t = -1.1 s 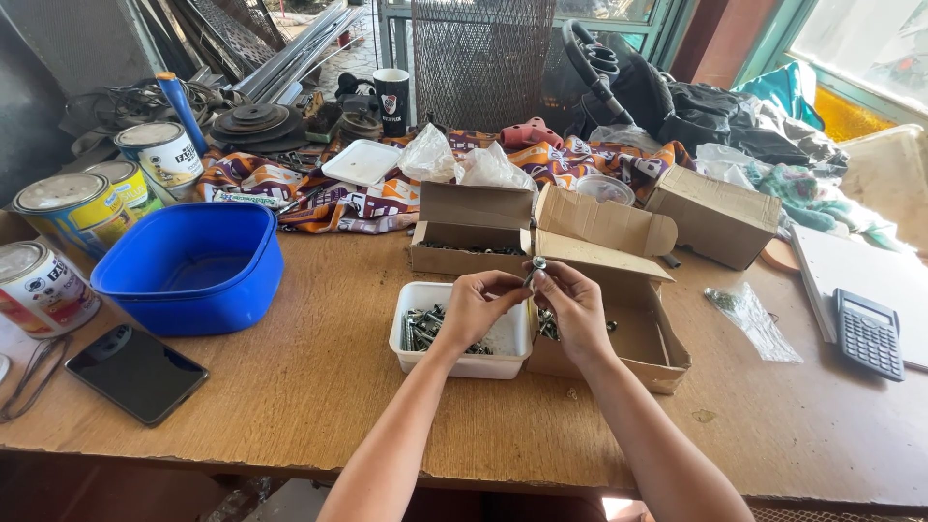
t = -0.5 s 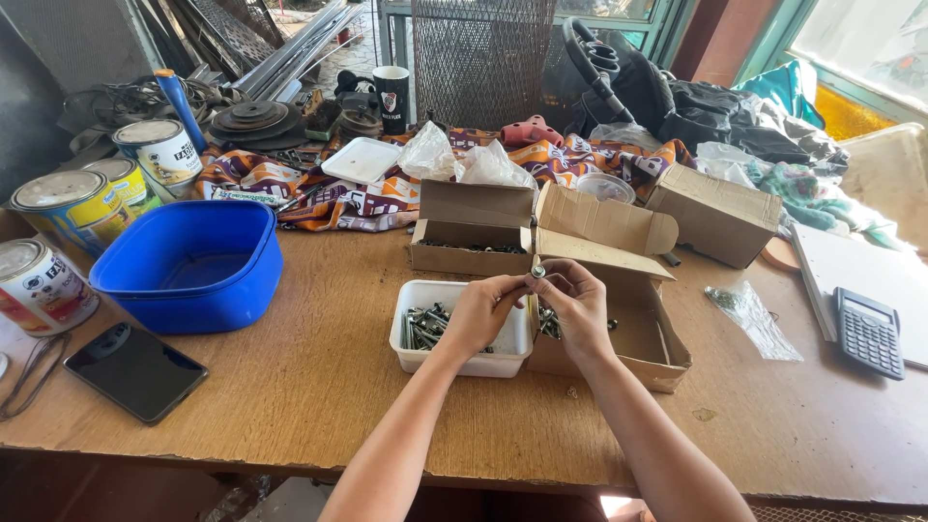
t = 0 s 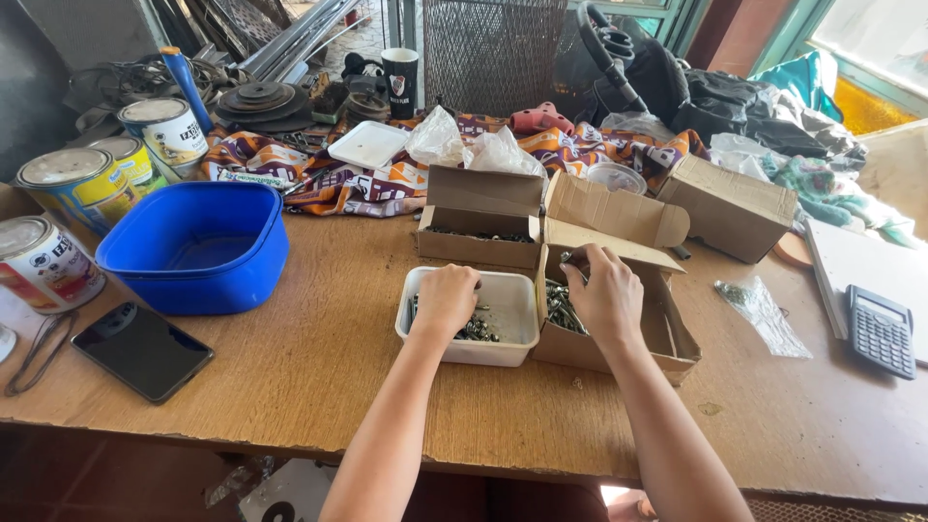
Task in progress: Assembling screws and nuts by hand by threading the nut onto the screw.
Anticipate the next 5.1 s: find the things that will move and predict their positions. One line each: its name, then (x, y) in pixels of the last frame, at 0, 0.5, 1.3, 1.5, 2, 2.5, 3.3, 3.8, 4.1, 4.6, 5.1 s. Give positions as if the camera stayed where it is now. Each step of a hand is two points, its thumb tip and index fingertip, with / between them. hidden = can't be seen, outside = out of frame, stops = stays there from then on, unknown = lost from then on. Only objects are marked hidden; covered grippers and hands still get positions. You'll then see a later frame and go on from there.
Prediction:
silver hex-head screw: hidden hidden hidden hidden hidden hidden hidden (518, 261) (542, 262) (536, 265) (543, 260)
left hand: (472, 297)/(474, 290) (461, 301)/(466, 303) (529, 267)/(524, 256) (538, 289)/(541, 274) (535, 281)/(543, 274) (535, 283)/(542, 274) (490, 323)/(485, 316) (509, 258)/(502, 253) (533, 278)/(531, 266) (541, 291)/(534, 277) (539, 274)/(547, 278)
right hand: (568, 268)/(578, 260) (566, 270)/(570, 263) (537, 258)/(535, 248) (545, 256)/(537, 245) (545, 261)/(535, 251) (536, 265)/(536, 255) (543, 283)/(549, 267) (526, 272)/(530, 263) (537, 264)/(536, 251) (537, 265)/(536, 257) (531, 265)/(527, 258)

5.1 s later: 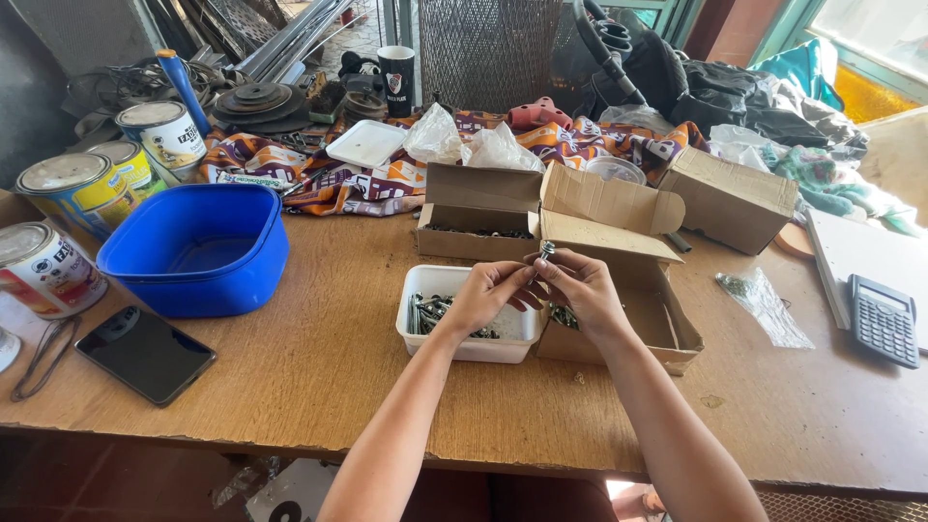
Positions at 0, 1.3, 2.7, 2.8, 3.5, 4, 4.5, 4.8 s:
silver hex-head screw: (544, 257) (566, 257) hidden hidden hidden hidden hidden hidden
silver hex-head screw: hidden hidden hidden hidden hidden hidden (560, 293) (588, 271)
left hand: (539, 271)/(548, 275) (483, 291)/(483, 292) (483, 310)/(472, 306) (484, 309)/(473, 306) (485, 309)/(474, 306) (533, 275)/(537, 268) (561, 299)/(562, 285) (589, 269)/(596, 260)
right hand: (532, 262)/(528, 255) (568, 271)/(570, 258) (564, 298)/(558, 291) (562, 298)/(559, 292) (566, 308)/(565, 304) (599, 267)/(602, 261) (605, 267)/(605, 257) (597, 276)/(596, 263)

